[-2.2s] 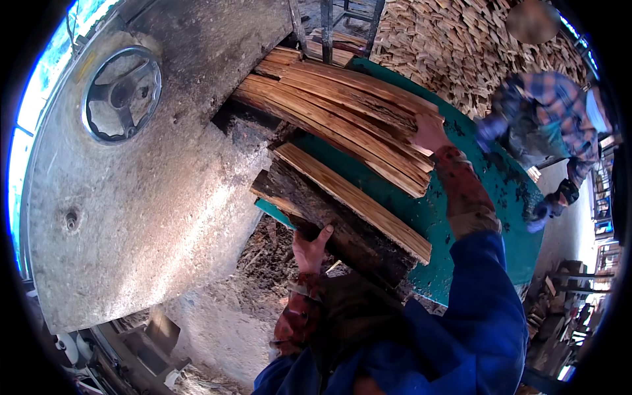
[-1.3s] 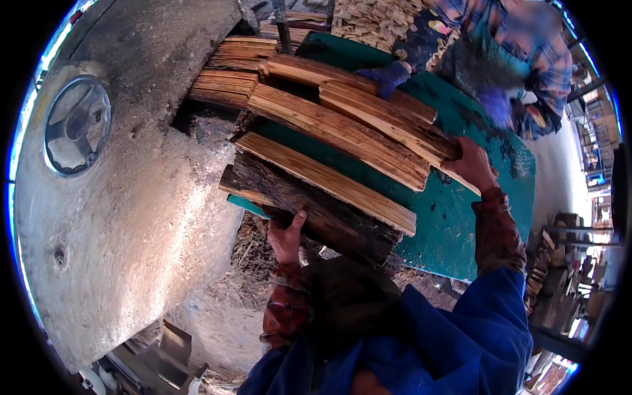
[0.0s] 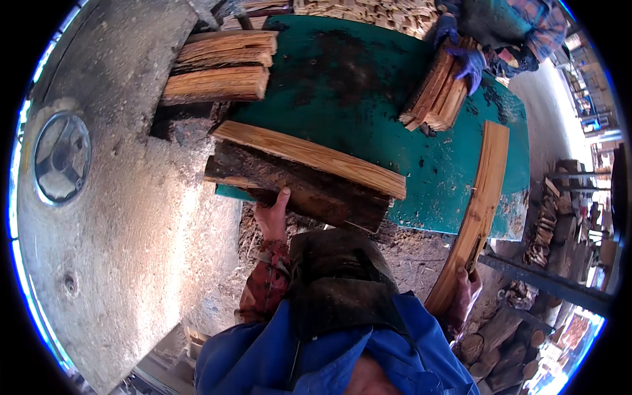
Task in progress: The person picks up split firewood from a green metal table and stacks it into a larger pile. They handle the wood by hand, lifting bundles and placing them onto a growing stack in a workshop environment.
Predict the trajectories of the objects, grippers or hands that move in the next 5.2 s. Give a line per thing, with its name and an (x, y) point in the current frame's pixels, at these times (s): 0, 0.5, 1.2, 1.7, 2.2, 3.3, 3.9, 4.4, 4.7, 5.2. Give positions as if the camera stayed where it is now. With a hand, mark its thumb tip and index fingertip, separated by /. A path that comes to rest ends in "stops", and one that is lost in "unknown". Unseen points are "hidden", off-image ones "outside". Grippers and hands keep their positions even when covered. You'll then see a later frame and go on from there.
bundle of split firewood slabs: (301, 185) (287, 178) (287, 169) (294, 176) (297, 177) (295, 169) (300, 172) (295, 172) stops
light wooden plank with ragged edge: (476, 217) (346, 148) (276, 159) (287, 168) (294, 173) (292, 164) (294, 168) (287, 168) stops
light split wooden plank: (312, 156) (312, 156) (312, 156) (309, 137) (307, 140) (316, 152) stops
dark reddish bark slab: hidden (324, 99) (324, 99) (324, 99) (324, 99) (416, 89) (361, 117) (389, 171) stops
bunch of planks with rough bark edges: hidden hidden (293, 56) (293, 56) (293, 56) (293, 56) (293, 56) (293, 56) (332, 60) (343, 58)
left hand: (288, 188)/(270, 186) (283, 192)/(278, 189) (288, 189)/(284, 188) (288, 189)/(284, 189) (289, 189)/(281, 192) (290, 192)/(282, 195) (287, 195)/(279, 192) stops
right hand: (462, 268)/(462, 263) (403, 219)/(415, 197) (351, 199)/(344, 178) (369, 153)/(363, 142) (367, 152)/(359, 142) (426, 130)/(435, 114) (414, 200)/(415, 166) (385, 99)/(386, 58) (390, 93)/(392, 59) (390, 93)/(391, 50)

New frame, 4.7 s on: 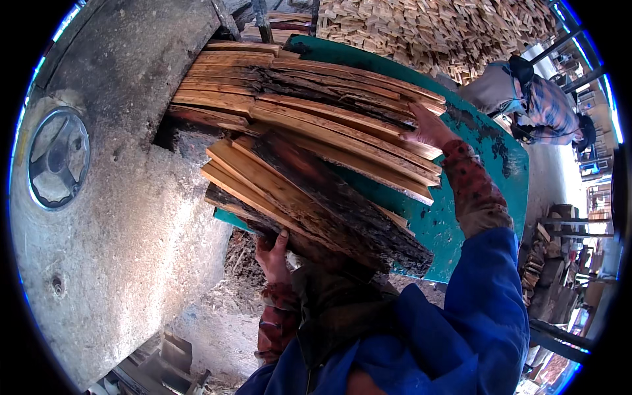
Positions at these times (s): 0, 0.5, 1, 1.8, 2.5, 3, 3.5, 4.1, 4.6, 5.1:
bundle of split firewood slabs: (294, 209) (295, 209) (297, 207) (318, 218) (327, 220) (367, 246) stops
light wooden plank with ragged edge: (288, 204) (288, 205) (292, 204) (297, 213) (306, 205) (317, 216) (317, 216) (317, 216) (317, 216) hidden
bunch of planks with rough bark edges: (351, 99) (362, 98) (376, 102) (487, 202) (487, 245) (489, 254) (498, 248) (487, 274) (509, 284) (319, 255)
left hand: (284, 232)/(273, 225) (283, 232)/(273, 226) (284, 232)/(276, 228) (276, 231)/(269, 227) (276, 225)/(268, 225) (314, 259)/(298, 243) (483, 246)/(476, 229) (486, 260)/(470, 248) (499, 274)/(494, 243) (318, 273)/(312, 246)
right hand: (402, 139)/(409, 102) (401, 138)/(410, 94) (410, 139)/(405, 98) (483, 237)/(503, 210) (474, 253)/(495, 247) (476, 253)/(495, 249) (477, 247)/(495, 246) (480, 281)/(477, 276) (476, 300)/(496, 274) (395, 280)/(408, 243)

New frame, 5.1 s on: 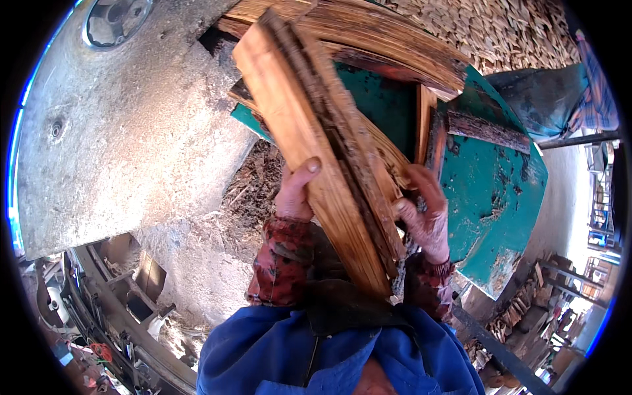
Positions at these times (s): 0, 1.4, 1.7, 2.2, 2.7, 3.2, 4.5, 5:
bundle of split firewood slabs: (380, 158) (296, 146) (304, 145) (302, 153) (289, 167) (293, 175) (295, 221) (333, 244)
dark reddish bark slab: (436, 143) (358, 116) (345, 113) (343, 119) (325, 117) (331, 132) (338, 208) (361, 240)
bunch of planks with rough bark edges: (321, 158) (283, 163) (281, 161) (276, 163) (267, 167) (270, 176) (271, 217) (287, 229)
left hand: (315, 165)/(317, 146) (273, 156)/(278, 149) (275, 154)/(281, 148) (267, 161)/(276, 153) (254, 170)/(270, 162) (253, 180)/(268, 172) (259, 222)/(276, 213) (262, 228)/(290, 210)
right hand: (395, 204)/(416, 169) (377, 178)/(391, 130) (369, 125)/(383, 116) (365, 139)/(378, 150) (348, 172)/(358, 176) (350, 194)/(356, 189) (334, 277)/(354, 245) (338, 325)/(369, 287)

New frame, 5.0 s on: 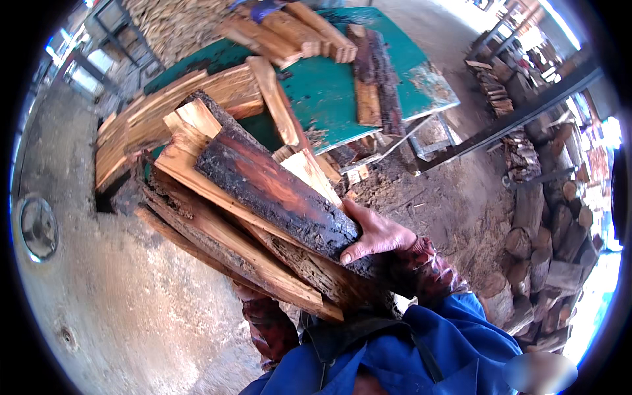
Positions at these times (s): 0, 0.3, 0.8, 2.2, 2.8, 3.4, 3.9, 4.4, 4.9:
bundle of split firewood slabs: (259, 217) (351, 192) (509, 200) (566, 166) (557, 126) (536, 86) (529, 71) (522, 73) (510, 73)
dark reddish bark slab: (276, 193) (374, 180) (527, 218) (578, 182) (568, 136) (547, 92) (539, 76) (531, 79) (519, 80)
bunch of planks with rough bark edges: (232, 247) (345, 220) (501, 195) (556, 158) (547, 121) (527, 82) (520, 69) (517, 69) (509, 64)
left hand: (229, 269)/(238, 240) (294, 242)/(306, 211) (477, 214)/(471, 197) (557, 159)/(554, 157) (544, 118)/(539, 117) (528, 82)/(524, 83) (521, 62)/(519, 65) (516, 66)/(514, 70) (505, 66)/(504, 71)
right hand: (341, 262)/(334, 212) (428, 264)/(424, 217) (527, 270)/(528, 237) (573, 195)/(569, 193) (566, 138)/(562, 138) (551, 98)/(547, 98) (539, 80)/(537, 84) (532, 80)/(530, 84) (519, 78)/(517, 83)

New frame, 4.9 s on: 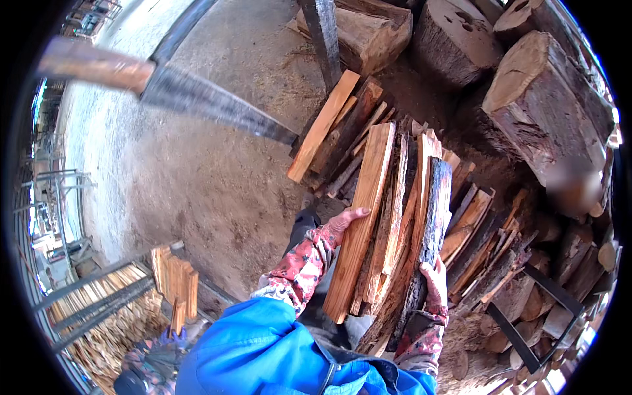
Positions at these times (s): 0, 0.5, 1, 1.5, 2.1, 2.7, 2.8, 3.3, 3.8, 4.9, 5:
bundle of split firewood slabs: (393, 227) (351, 143) (343, 123) (342, 123) (341, 135) (343, 132) (341, 128) (347, 122) (348, 125) (365, 141) (365, 141)
dark reddish bark slab: (433, 232) (381, 153) (356, 137) (356, 136) (370, 143) (355, 134) (352, 135) (372, 140) (360, 143) (368, 159) (368, 159)
bunch of planks with rough bark edges: (372, 219) (335, 132) (333, 108) (331, 107) (328, 113) (328, 113) (328, 113) (333, 108) (333, 109) (339, 130) (339, 130)
left hand: (365, 209)/(373, 213) (335, 119)/(335, 128) (327, 132)/(312, 117) (308, 171)/(295, 162) (301, 201)/(313, 209) (319, 190)/(329, 194) (320, 188)/(327, 193) (319, 152)/(312, 141) (306, 166)/(301, 160) (350, 269)/(347, 261) (347, 260)/(345, 251)
right hand: (421, 264)/(426, 247) (372, 173)/(377, 172) (344, 167)/(364, 162) (343, 164)/(361, 170) (368, 172)/(372, 172) (347, 165)/(358, 172) (343, 164)/(355, 171) (360, 172)/(367, 178) (348, 167)/(358, 175) (385, 322)/(386, 322) (369, 332)/(369, 331)

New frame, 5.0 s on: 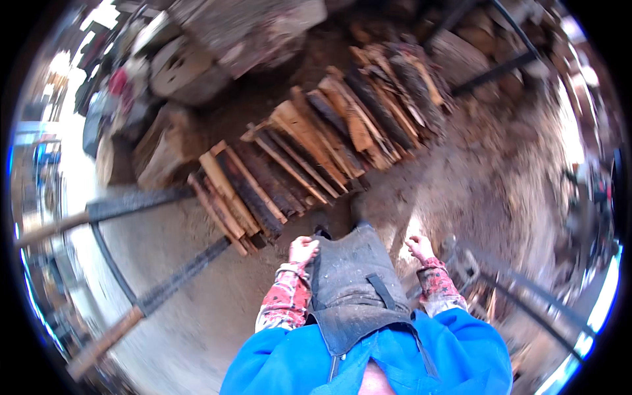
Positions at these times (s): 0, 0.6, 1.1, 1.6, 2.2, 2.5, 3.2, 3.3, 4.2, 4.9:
left hand: (316, 242)/(312, 240) (364, 205)/(357, 203) (405, 174)/(397, 175) (498, 134)/(495, 134) (520, 172)/(518, 170) (533, 184)/(531, 181) (547, 240)/(545, 238) (547, 242)/(545, 239) (545, 264)/(544, 261) (532, 336)/(530, 337)
right hand: (406, 242)/(408, 241) (438, 254)/(436, 254) (474, 231)/(469, 234) (502, 232)/(497, 235) (528, 260)/(524, 261) (529, 276)/(526, 275) (529, 299)/(525, 298) (529, 295)/(524, 294) (528, 304)/(524, 303) (511, 351)/(503, 351)

